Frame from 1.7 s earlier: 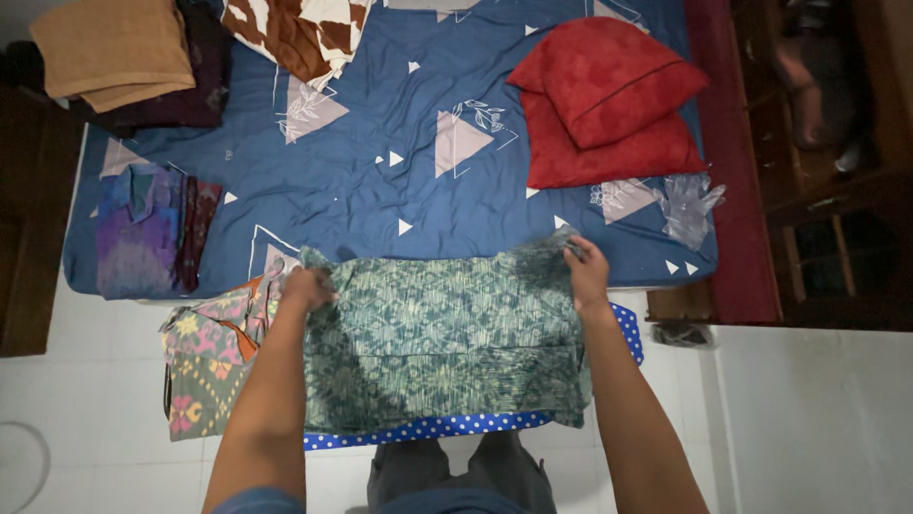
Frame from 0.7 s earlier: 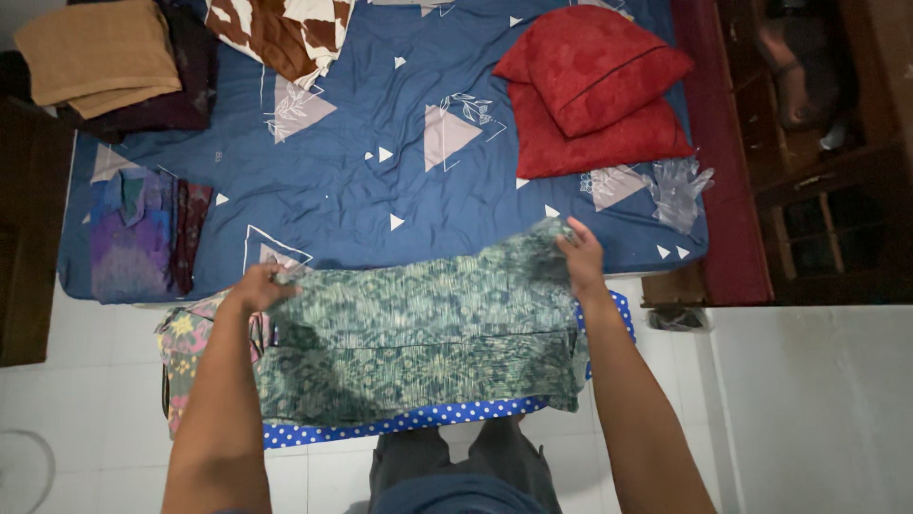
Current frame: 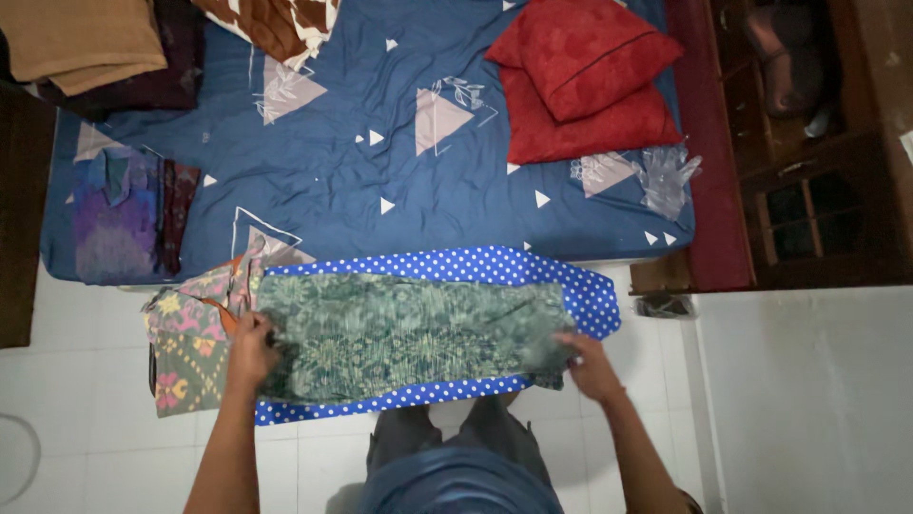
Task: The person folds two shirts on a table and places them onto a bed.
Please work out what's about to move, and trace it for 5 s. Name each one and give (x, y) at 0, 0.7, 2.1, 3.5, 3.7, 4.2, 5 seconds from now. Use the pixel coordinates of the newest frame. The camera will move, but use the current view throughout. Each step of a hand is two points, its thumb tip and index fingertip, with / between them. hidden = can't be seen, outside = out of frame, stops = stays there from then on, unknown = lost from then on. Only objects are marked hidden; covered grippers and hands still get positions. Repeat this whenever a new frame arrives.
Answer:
green patterned shirt: (414, 337) (404, 344) (411, 336) (406, 343) (402, 342) (403, 345) (403, 356)
left hand: (269, 344)/(276, 329) (380, 365)/(380, 339) (315, 330)/(313, 284) (278, 337)/(271, 331) (267, 313)/(252, 297) (289, 312)/(280, 274) (266, 335)/(254, 326)
right hand: (570, 359)/(557, 336) (522, 358)/(515, 347) (500, 293)/(504, 287) (419, 298)/(420, 293) (418, 293)/(421, 286) (395, 315)/(397, 292) (408, 315)/(409, 312)

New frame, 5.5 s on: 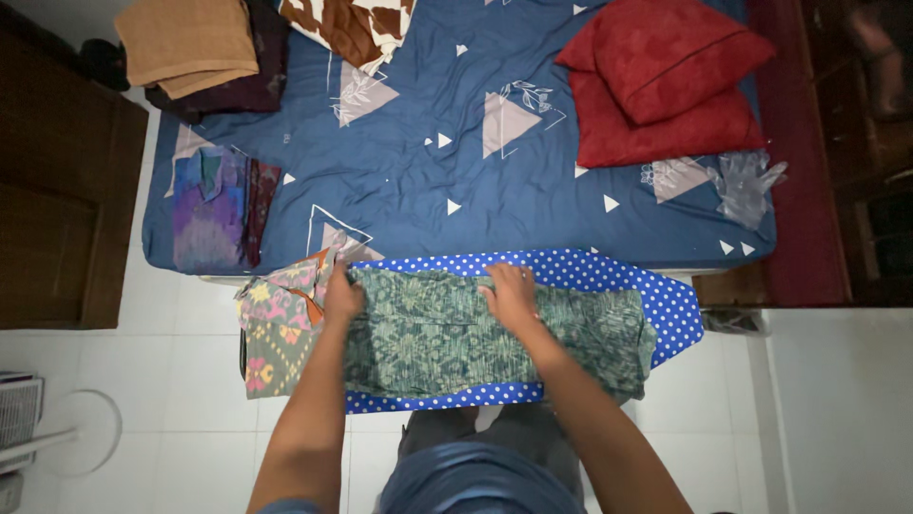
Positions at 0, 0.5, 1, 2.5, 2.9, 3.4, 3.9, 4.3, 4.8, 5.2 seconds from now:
green patterned shirt: (488, 333) (500, 331) (494, 333) (500, 330) (469, 335) (464, 338) (423, 331) (477, 327) stops
left hand: (363, 282)/(349, 263) (491, 339)/(493, 330) (552, 386)/(564, 382) (474, 317)/(448, 297) (362, 356)/(338, 377) (366, 355)/(356, 349) (328, 364)/(307, 354) (542, 371)/(543, 351) (493, 379)/(475, 354) (482, 368)/(482, 354)
right hand: (483, 289)/(487, 269) (619, 331)/(616, 327) (639, 398)/(611, 383) (523, 329)/(529, 293) (397, 291)/(396, 261) (375, 298)/(372, 273) (362, 283)/(347, 272) (542, 308)/(529, 306) (520, 311)/(520, 289) (510, 301)/(502, 297)

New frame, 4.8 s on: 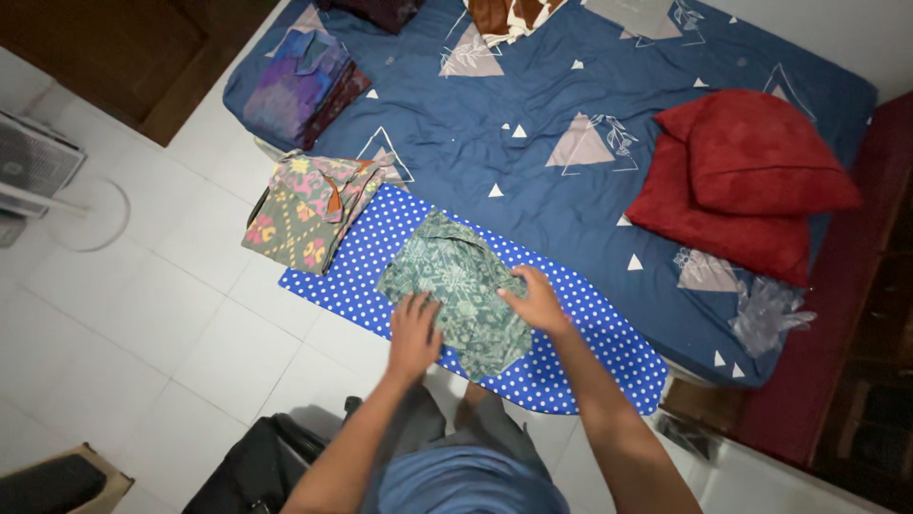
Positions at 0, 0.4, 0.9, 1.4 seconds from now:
left hand: (445, 336)/(442, 305) (442, 327)/(450, 315) (451, 319)/(457, 311) (396, 287)/(402, 273)
right hand: (503, 293)/(514, 275) (498, 277)/(493, 269) (492, 325)/(489, 318) (493, 314)/(496, 313)

